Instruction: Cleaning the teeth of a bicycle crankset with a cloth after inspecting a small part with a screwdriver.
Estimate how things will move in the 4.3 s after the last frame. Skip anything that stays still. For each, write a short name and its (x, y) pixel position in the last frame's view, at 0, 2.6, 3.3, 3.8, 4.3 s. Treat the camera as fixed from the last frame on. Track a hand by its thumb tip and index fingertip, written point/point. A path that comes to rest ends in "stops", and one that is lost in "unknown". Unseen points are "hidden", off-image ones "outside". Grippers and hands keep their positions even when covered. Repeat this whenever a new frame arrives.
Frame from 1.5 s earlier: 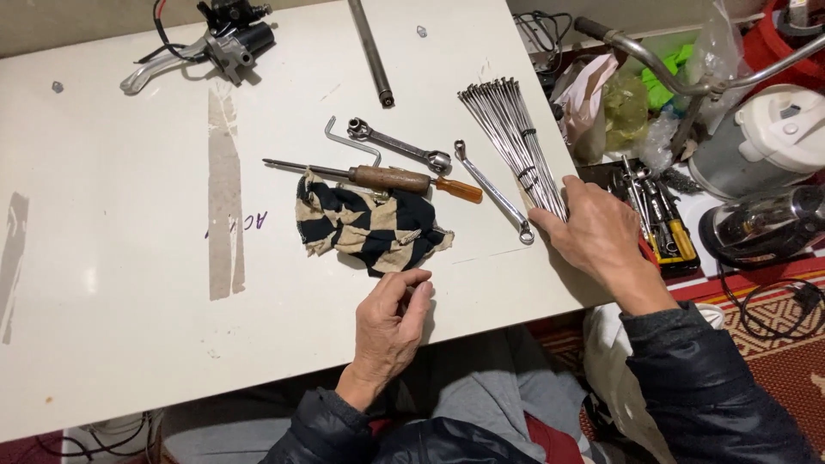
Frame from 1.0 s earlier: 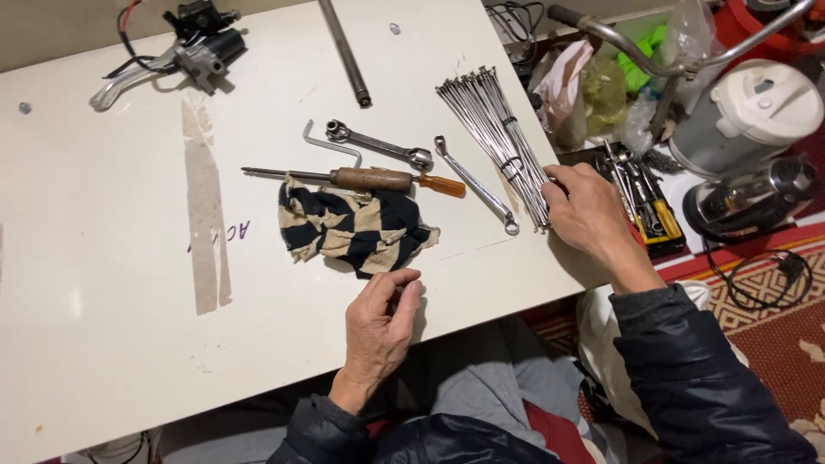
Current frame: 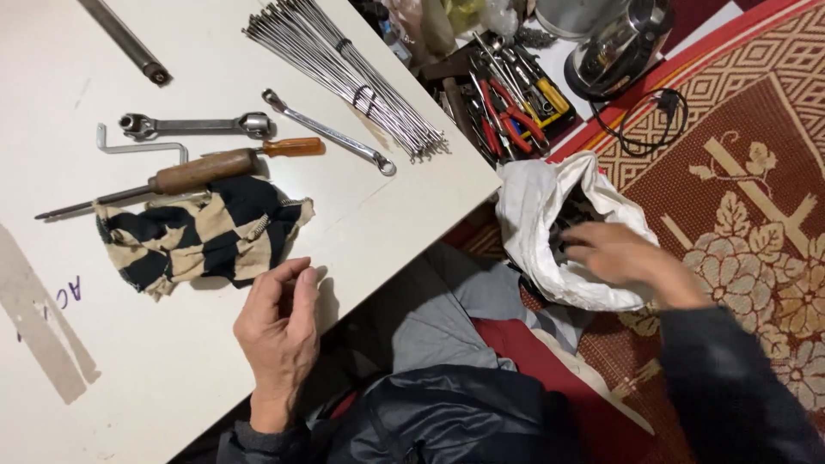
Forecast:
bicycle crankset: hidden hidden hidden (377, 260) (139, 286)
black and beige checkered cloth: (200, 236) (264, 218) (215, 232) stops
left hand: (311, 275)/(307, 263) (246, 171)/(236, 151) (329, 253)/(317, 223) (356, 356)/(317, 283) (197, 343)/(212, 359)

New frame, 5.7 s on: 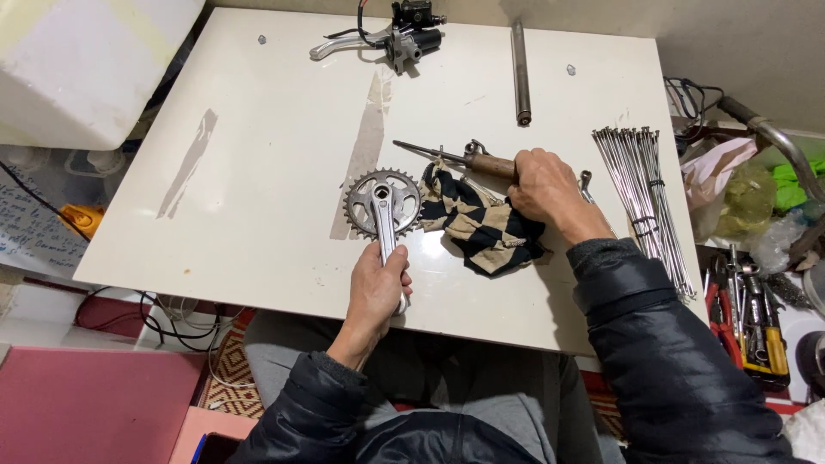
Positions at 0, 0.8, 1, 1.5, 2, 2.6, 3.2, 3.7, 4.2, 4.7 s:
large wooden-handled screwdriver: (480, 164) (619, 142) (775, 168) (799, 296) (766, 294) (765, 315) (755, 306) (737, 291) stops
dog-bone multi-socket wrench: (480, 151) (602, 146) hidden hidden hidden hidden hidden hidden hidden hidden
small orange-handled screwdriver: (571, 213) (571, 213) (571, 213) (571, 213) (571, 213) (571, 213) (571, 213) (530, 194) (477, 180) (469, 161)
Z-shaped hex key: (481, 154) (481, 154) (481, 154) (481, 154) (481, 154) (481, 154) (481, 154) (481, 154) (481, 154) (457, 160)
left hand: (399, 247)/(403, 262) (401, 275)/(384, 249) (389, 268)/(376, 250) (368, 266)/(365, 262) (349, 259)/(346, 253) (313, 257)/(319, 250) (377, 248)/(375, 240) (368, 252)/(370, 255) stops
right hand: (512, 190)/(521, 173) (616, 193)/(623, 182) (745, 214)/(746, 200) (778, 326)/(793, 330) (755, 329)/(766, 323) (751, 331)/(765, 349) (696, 196)/(701, 187) (545, 221)/(546, 202) (482, 199)/(485, 190) (501, 160)/(485, 159)

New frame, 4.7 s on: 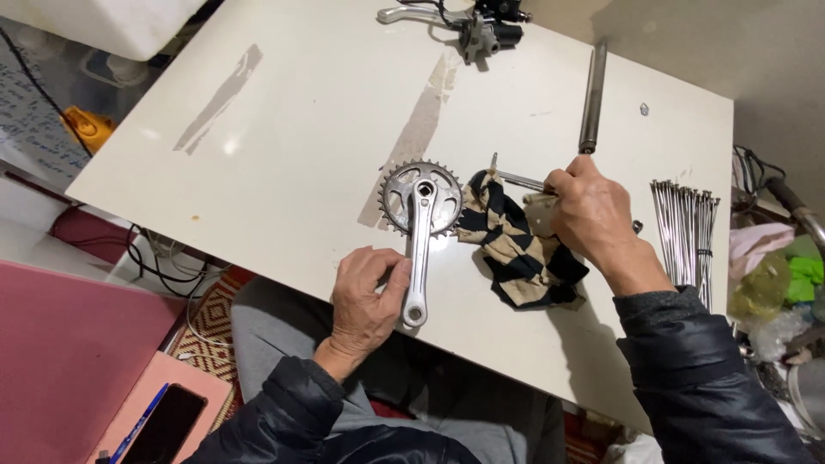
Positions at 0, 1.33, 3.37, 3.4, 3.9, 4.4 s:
bicycle crankset: (420, 217) (420, 217) (420, 217) (420, 217) (427, 198) (486, 235)
silver ring spanner: (637, 229) (637, 229) (747, 348) (749, 346) hidden hidden
left hand: (410, 260)/(407, 268) (415, 266)/(414, 272) (298, 219)/(299, 202) (298, 219)/(299, 202) (314, 256)/(326, 240) (416, 276)/(410, 262)
right hand: (569, 194)/(551, 188) (537, 209)/(539, 183) (752, 388)/(753, 378) (752, 389)/(756, 379) (803, 423)/(816, 407) (722, 355)/(737, 328)

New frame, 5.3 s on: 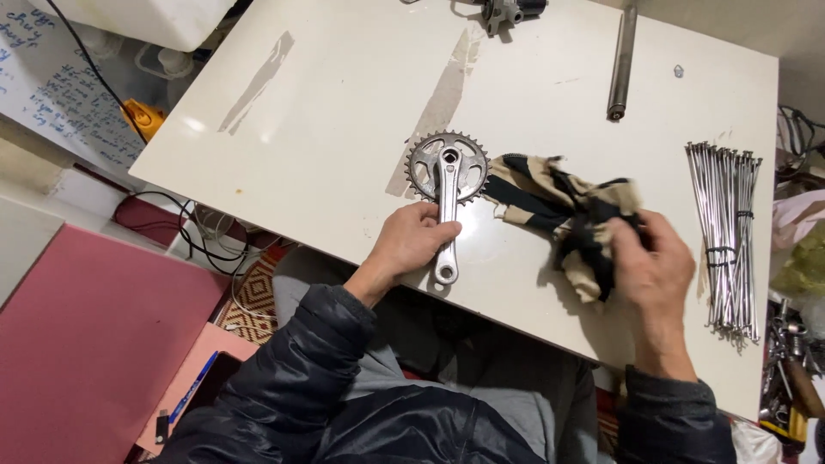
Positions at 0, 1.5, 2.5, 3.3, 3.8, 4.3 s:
bicycle crankset: (447, 186) (514, 184) (534, 208) (539, 216) (538, 216) (531, 212)
black and beige checkered cloth: (574, 217) (590, 195) (576, 183) (581, 193) (595, 233) (558, 241)
left hand: (454, 230)/(449, 226) (488, 219)/(493, 245) (501, 240)/(496, 262) (501, 250)/(499, 266) (503, 247)/(499, 268) (504, 243)/(499, 265)
right hand: (616, 225)/(621, 215) (612, 167)/(625, 162) (563, 177)/(568, 147) (567, 173)/(588, 170) (612, 227)/(608, 208) (571, 214)/(571, 200)

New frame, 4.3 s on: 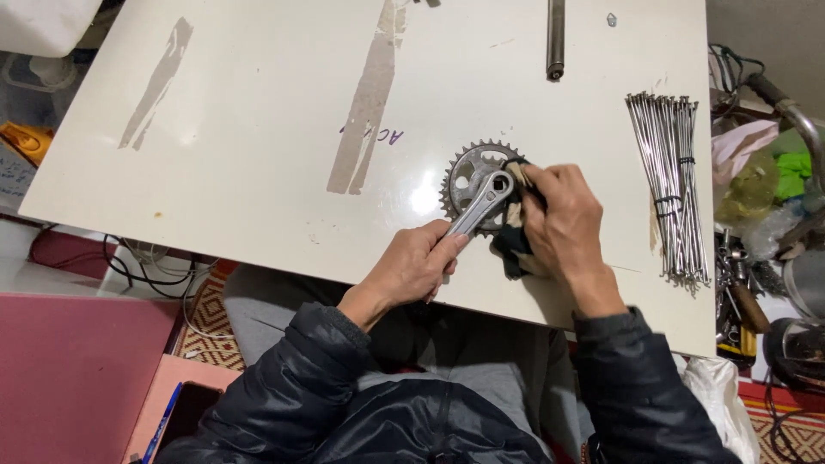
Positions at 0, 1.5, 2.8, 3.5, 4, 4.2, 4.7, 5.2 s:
bicycle crankset: (483, 198) (496, 207) (486, 220) (480, 224) (474, 224) (457, 223) (470, 224) (476, 224)
black and beige checkered cloth: (516, 219) (525, 200) (596, 207) (522, 181) (516, 175) (520, 169) (506, 176) (517, 166)
left hand: (460, 234)/(459, 255) (479, 249)/(468, 224) (493, 265)/(482, 228) (491, 263)/(480, 223) (487, 262)/(479, 228) (487, 266)/(480, 218) (493, 261)/(481, 220) (491, 259)/(483, 229)
right hand: (525, 191)/(524, 176) (529, 194)/(535, 164) (614, 175)/(634, 150) (514, 182)/(520, 172) (508, 187)/(531, 159) (474, 192)/(483, 175) (502, 190)/(501, 159) (515, 169)/(532, 138)

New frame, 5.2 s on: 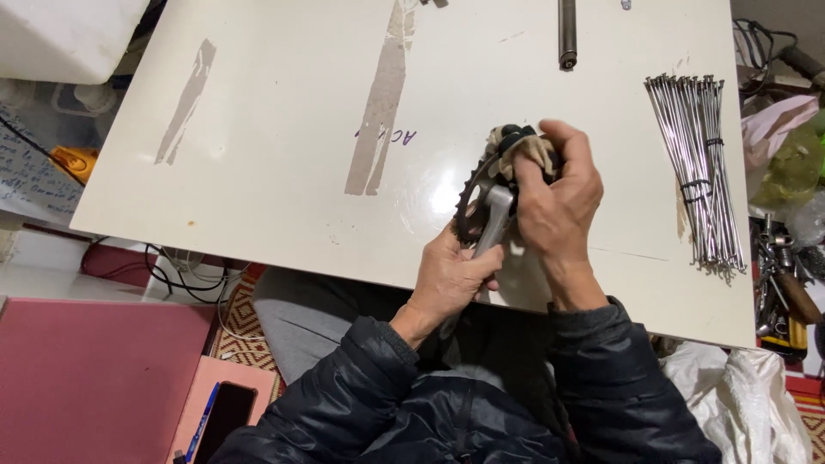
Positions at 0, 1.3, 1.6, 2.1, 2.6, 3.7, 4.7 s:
bicycle crankset: (487, 217) (468, 209) (459, 209) (457, 211) (474, 214) (493, 213) (501, 219)
black and beige checkered cloth: (523, 155) (505, 158) (519, 154) (519, 153) (510, 159) (571, 193) (624, 202)
right hand: (521, 157)/(536, 125) (502, 176)/(499, 153) (472, 195)/(471, 178) (473, 206)/(463, 193) (499, 174)/(504, 147) (617, 166)/(625, 161) (689, 182)/(688, 173)

